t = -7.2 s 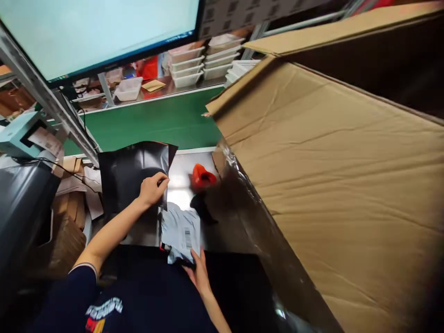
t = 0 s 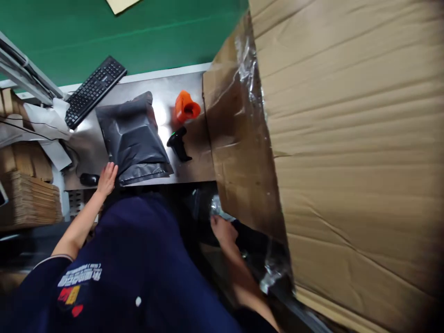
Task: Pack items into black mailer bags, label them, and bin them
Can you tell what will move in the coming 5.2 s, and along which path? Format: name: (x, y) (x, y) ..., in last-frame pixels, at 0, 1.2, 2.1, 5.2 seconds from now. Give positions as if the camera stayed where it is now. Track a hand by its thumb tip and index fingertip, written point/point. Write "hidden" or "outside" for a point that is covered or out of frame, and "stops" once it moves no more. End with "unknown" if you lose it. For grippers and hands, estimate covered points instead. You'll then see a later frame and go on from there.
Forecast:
black mailer bag: (133, 139) (136, 149) stops
left hand: (112, 178)/(117, 166) (101, 167)/(109, 167) (104, 155)/(108, 157) outside
right hand: (208, 210)/(208, 210) (167, 165)/(161, 165) (162, 146)/(164, 153) unknown

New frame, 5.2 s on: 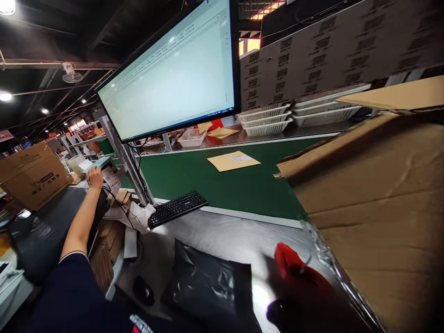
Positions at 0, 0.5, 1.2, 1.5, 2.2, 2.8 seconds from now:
white shipping label: (101, 172) (120, 173) (198, 299) (204, 298) (219, 303) (208, 286)
left hand: (101, 174)/(102, 172) (128, 180)/(129, 181) (176, 286)/(171, 290) (180, 287)/(174, 291) (177, 312)/(180, 313) (205, 315)/(206, 289)

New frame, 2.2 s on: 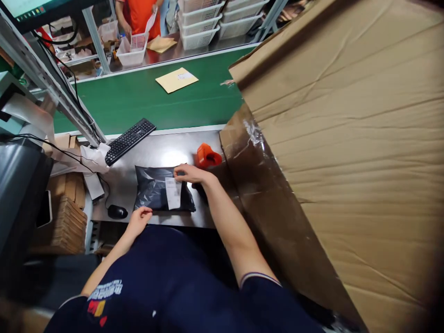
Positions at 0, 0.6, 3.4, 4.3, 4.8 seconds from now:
white shipping label: (173, 192) (164, 185) hidden hidden hidden
yellow and blue cereal box: hidden hidden outside (289, 131) (391, 111)
left hand: (151, 214)/(153, 212) (167, 203)/(165, 189) unknown
right hand: (176, 180)/(177, 180) (161, 180)/(160, 170) unknown

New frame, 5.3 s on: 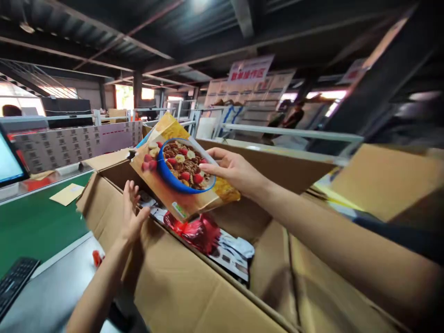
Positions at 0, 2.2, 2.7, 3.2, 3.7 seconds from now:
yellow and blue cereal box: (182, 168) outside outside outside outside
left hand: (147, 205)/(136, 182) outside outside outside outside/(75, 316)
right hand: (194, 169)/(197, 162) outside outside outside (79, 321)/(85, 322)

